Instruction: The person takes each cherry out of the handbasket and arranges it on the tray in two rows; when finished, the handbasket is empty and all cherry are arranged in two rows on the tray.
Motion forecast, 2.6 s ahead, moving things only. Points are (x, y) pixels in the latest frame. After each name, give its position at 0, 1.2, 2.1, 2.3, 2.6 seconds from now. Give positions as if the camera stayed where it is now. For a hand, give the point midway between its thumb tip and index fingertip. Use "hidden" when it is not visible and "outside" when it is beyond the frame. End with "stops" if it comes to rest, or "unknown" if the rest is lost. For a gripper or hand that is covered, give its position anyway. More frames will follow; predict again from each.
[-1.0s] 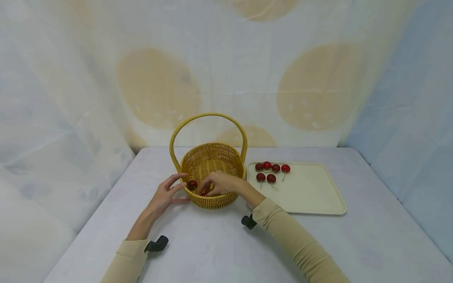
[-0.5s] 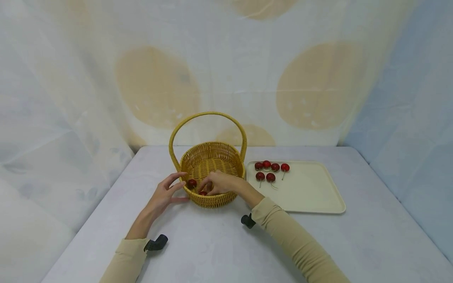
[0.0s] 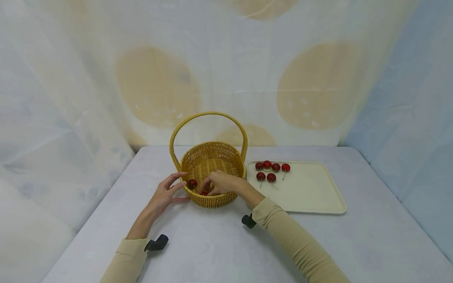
red cherry: (204, 193) (204, 192) (203, 185) (208, 180) (215, 176)
right hand: (205, 194) (204, 195) (204, 186) (207, 181) (216, 176)

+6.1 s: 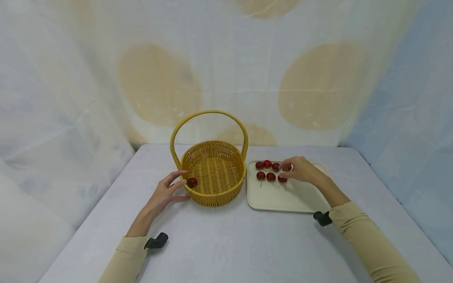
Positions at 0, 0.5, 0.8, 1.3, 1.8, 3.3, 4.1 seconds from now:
right hand: (280, 172) (268, 164) (255, 165) (231, 171) (211, 179) (192, 185) (193, 181)

